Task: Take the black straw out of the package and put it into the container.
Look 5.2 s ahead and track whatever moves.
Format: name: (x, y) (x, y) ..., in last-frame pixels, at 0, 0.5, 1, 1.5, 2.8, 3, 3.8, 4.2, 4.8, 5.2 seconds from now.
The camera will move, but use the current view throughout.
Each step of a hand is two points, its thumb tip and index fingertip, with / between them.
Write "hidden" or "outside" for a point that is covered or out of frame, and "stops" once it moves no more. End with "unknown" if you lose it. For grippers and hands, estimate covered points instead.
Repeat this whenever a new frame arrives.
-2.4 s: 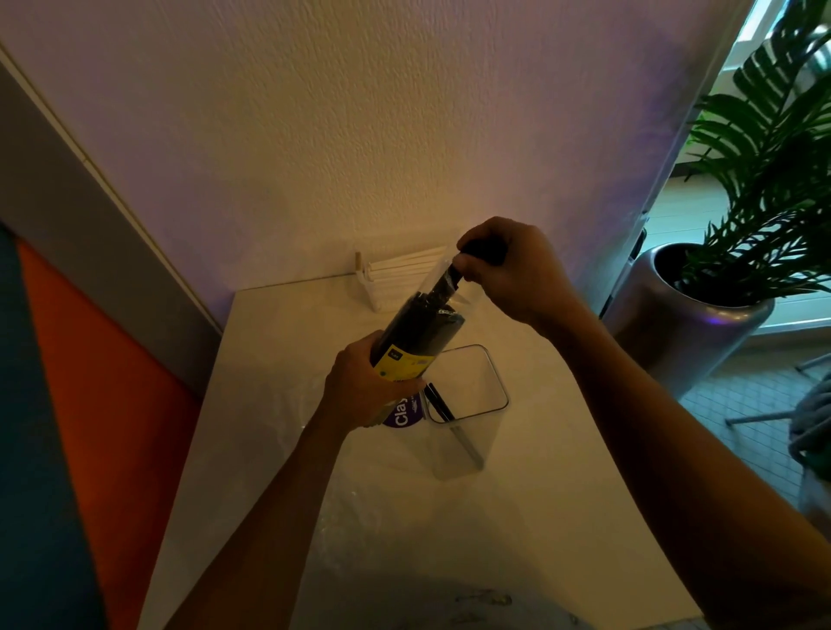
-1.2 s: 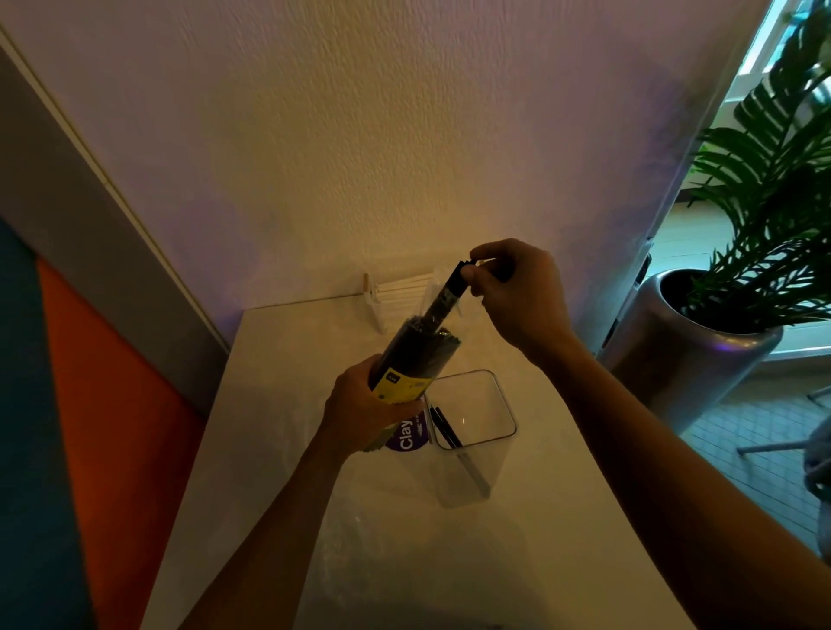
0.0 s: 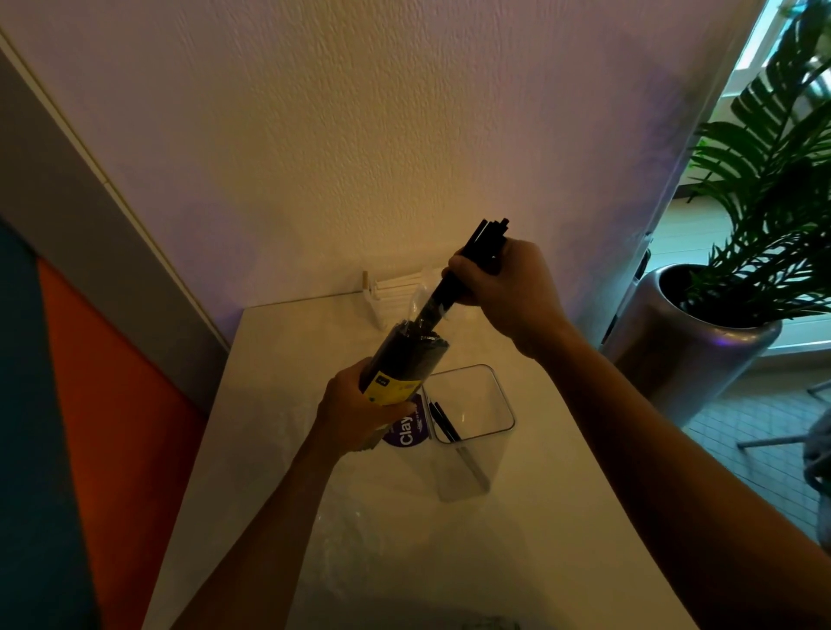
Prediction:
plastic straw package with yellow label: (392, 382) (379, 395) (365, 403) (368, 396) (377, 397) (378, 397) (389, 390) (391, 389) stops
bunch of black straws: (457, 277) (447, 256) (472, 227) (453, 383) hidden hidden hidden hidden hidden hidden
left hand: (412, 409)/(393, 370) (396, 420)/(381, 383) (384, 422)/(366, 393) (387, 416)/(365, 383) (395, 414)/(372, 382) (396, 417)/(376, 384) (404, 416)/(384, 383) (407, 416)/(389, 380) (413, 411)/(394, 378) (411, 409)/(392, 377)
right hand: (457, 260)/(457, 259) (453, 213)/(457, 219) (462, 186)/(471, 179) (441, 364)/(449, 356) (446, 337)/(445, 342) (436, 287)/(431, 281) (417, 339)/(410, 331) (417, 332)/(411, 332) (430, 334)/(418, 332) (454, 308)/(436, 299)

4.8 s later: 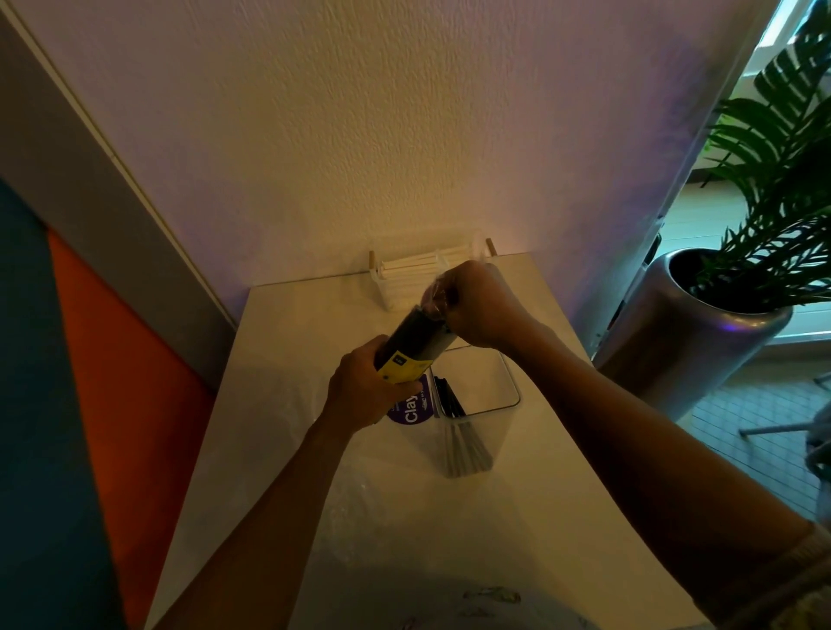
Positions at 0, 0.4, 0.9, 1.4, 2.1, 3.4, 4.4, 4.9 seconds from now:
plastic straw package with yellow label: (406, 362) (403, 360) (406, 362) (406, 375) (404, 373) (376, 376) (392, 377) (398, 372)
bunch of black straws: hidden (442, 295) (445, 285) (445, 292) (449, 277) (469, 298) hidden hidden
left hand: (420, 386)/(401, 354) (418, 384)/(400, 353) (421, 384)/(403, 349) (421, 400)/(404, 366) (421, 396)/(402, 364) (397, 390)/(374, 366) (412, 396)/(393, 362) (413, 393)/(396, 363)
right hand: (438, 310)/(426, 308) (463, 284)/(445, 274) (432, 281)/(438, 267) (439, 284)/(438, 282) (437, 275)/(438, 269) (460, 265)/(460, 251) (468, 335)/(461, 326) (432, 290)/(414, 289)

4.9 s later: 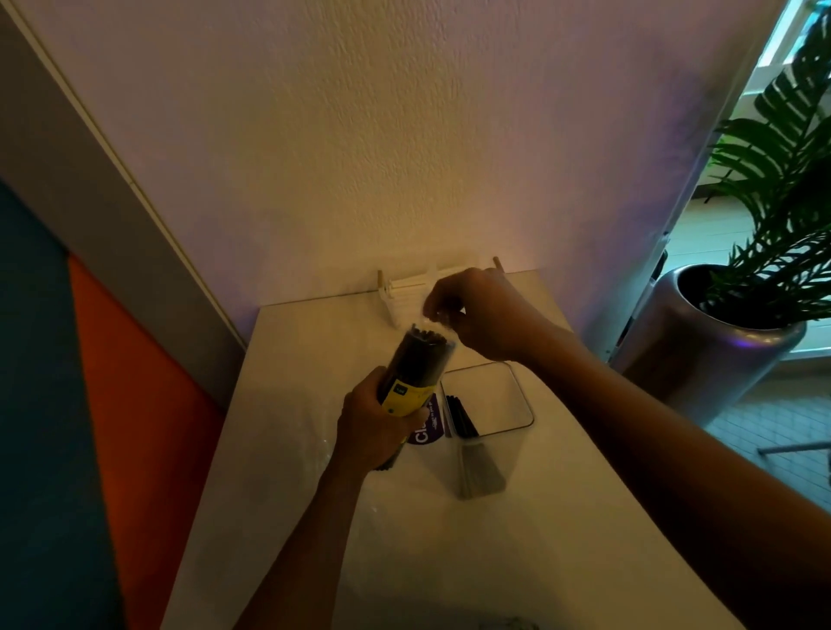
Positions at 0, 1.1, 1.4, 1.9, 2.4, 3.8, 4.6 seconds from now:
bunch of black straws: hidden hidden hidden hidden (449, 335) (456, 324) (445, 317)
right hand: (443, 311)/(425, 309) (445, 348)/(434, 341) (455, 338)/(442, 328) (446, 343)/(438, 335) (457, 322)/(445, 316) (461, 325)/(446, 291) (432, 327)/(427, 317)

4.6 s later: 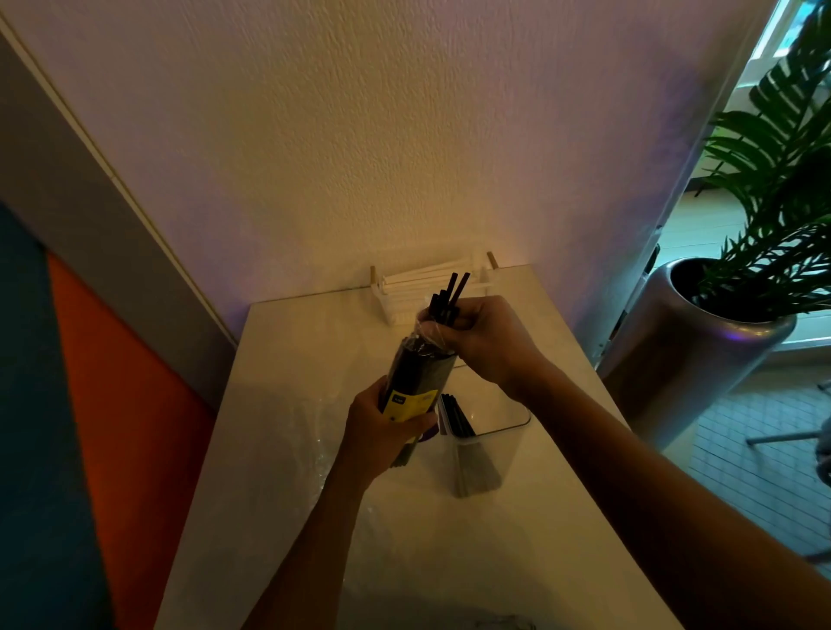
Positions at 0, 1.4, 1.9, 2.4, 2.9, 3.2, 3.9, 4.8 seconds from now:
plastic straw package with yellow label: (412, 396) (409, 402) (406, 404) (403, 405) (396, 407) (392, 404) (381, 407) (394, 401)
bunch of black straws: (440, 314) (442, 301) (441, 302) (439, 290) (447, 255) (461, 201) (476, 367) hidden
left hand: (430, 418)/(415, 382) (429, 424)/(414, 386) (426, 427)/(411, 389) (423, 428)/(410, 389) (417, 428)/(403, 392) (413, 424)/(396, 389) (403, 418)/(378, 392) (414, 413)/(393, 386)
right hand: (427, 325)/(422, 314) (429, 310)/(426, 296) (425, 320)/(417, 315) (422, 305)/(419, 302) (435, 248)/(437, 239) (446, 190)/(449, 183) (464, 355)/(468, 347) (459, 302)/(455, 301)

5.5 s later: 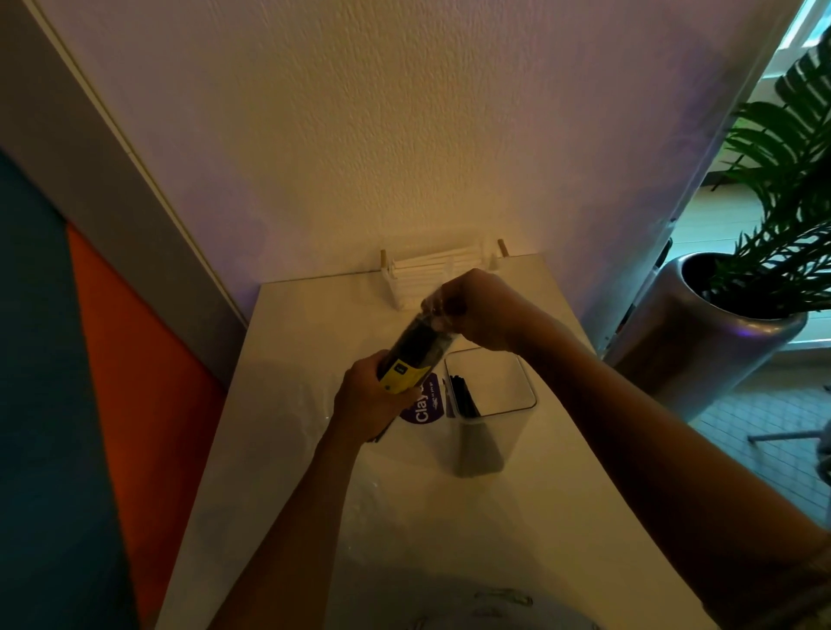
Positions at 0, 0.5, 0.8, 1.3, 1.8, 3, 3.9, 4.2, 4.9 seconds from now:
plastic straw package with yellow label: (405, 372) (407, 373) (408, 375) (405, 371) (410, 365) (418, 368) (420, 373) (421, 374) (421, 382)
bunch of black straws: hidden hidden hidden (445, 313) (450, 292) (470, 275) (479, 273) (477, 270) (476, 267)
left hand: (420, 392)/(407, 364) (419, 400)/(413, 366) (422, 400)/(415, 365) (420, 394)/(415, 359) (424, 388)/(420, 355) (435, 389)/(431, 357) (440, 392)/(433, 360) (441, 393)/(434, 360) (440, 400)/(430, 366)
right hand: (438, 321)/(428, 315) (453, 313)/(440, 318) (448, 320)/(437, 319) (457, 298)/(445, 293) (460, 274)/(460, 255) (449, 300)/(457, 268) (449, 294)/(456, 263) (453, 279)/(461, 253) (452, 277)/(447, 281)

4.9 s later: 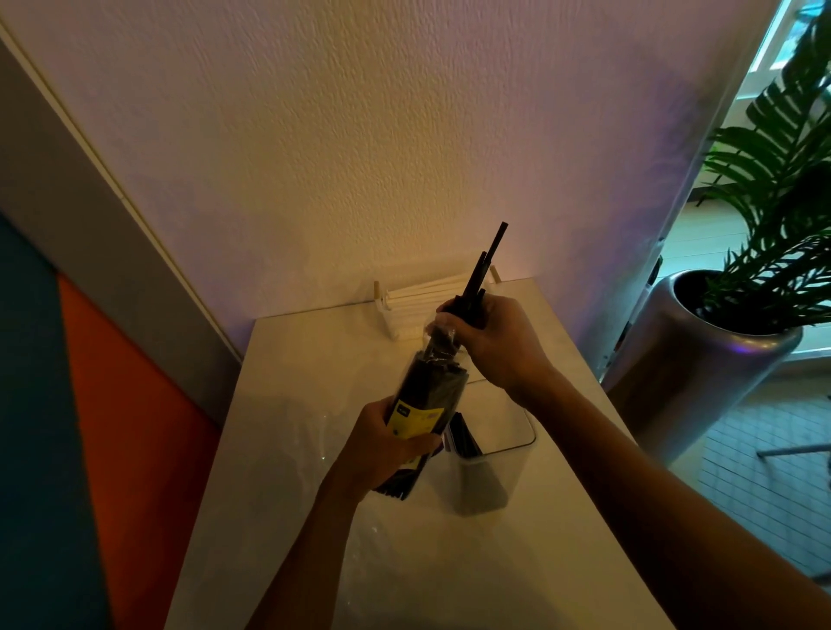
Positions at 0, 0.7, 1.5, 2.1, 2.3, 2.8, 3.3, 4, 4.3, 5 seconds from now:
plastic straw package with yellow label: (417, 420) (420, 415) (414, 421) (405, 435) (397, 434) (391, 418) (395, 415) (410, 414) (411, 413) (414, 405)
bunch of black straws: (466, 303) (467, 297) (470, 260) (494, 208) (498, 218) (474, 380) (470, 410) hidden hidden hidden
left hand: (437, 438)/(425, 403) (440, 436)/(431, 403) (435, 439)/(422, 409) (425, 454)/(417, 425) (419, 449)/(409, 423) (415, 428)/(396, 405) (417, 426)/(399, 401) (429, 432)/(411, 403) (430, 431)/(410, 405) (429, 429)/(413, 398)
right hand: (442, 314)/(438, 317) (446, 309)/(440, 321) (458, 257)/(455, 259) (477, 201)/(474, 204) (478, 211)/(476, 212) (460, 378)/(463, 369) (458, 418)/(461, 403) (449, 336)/(432, 334) (451, 356)/(442, 361) (452, 365)/(442, 357)

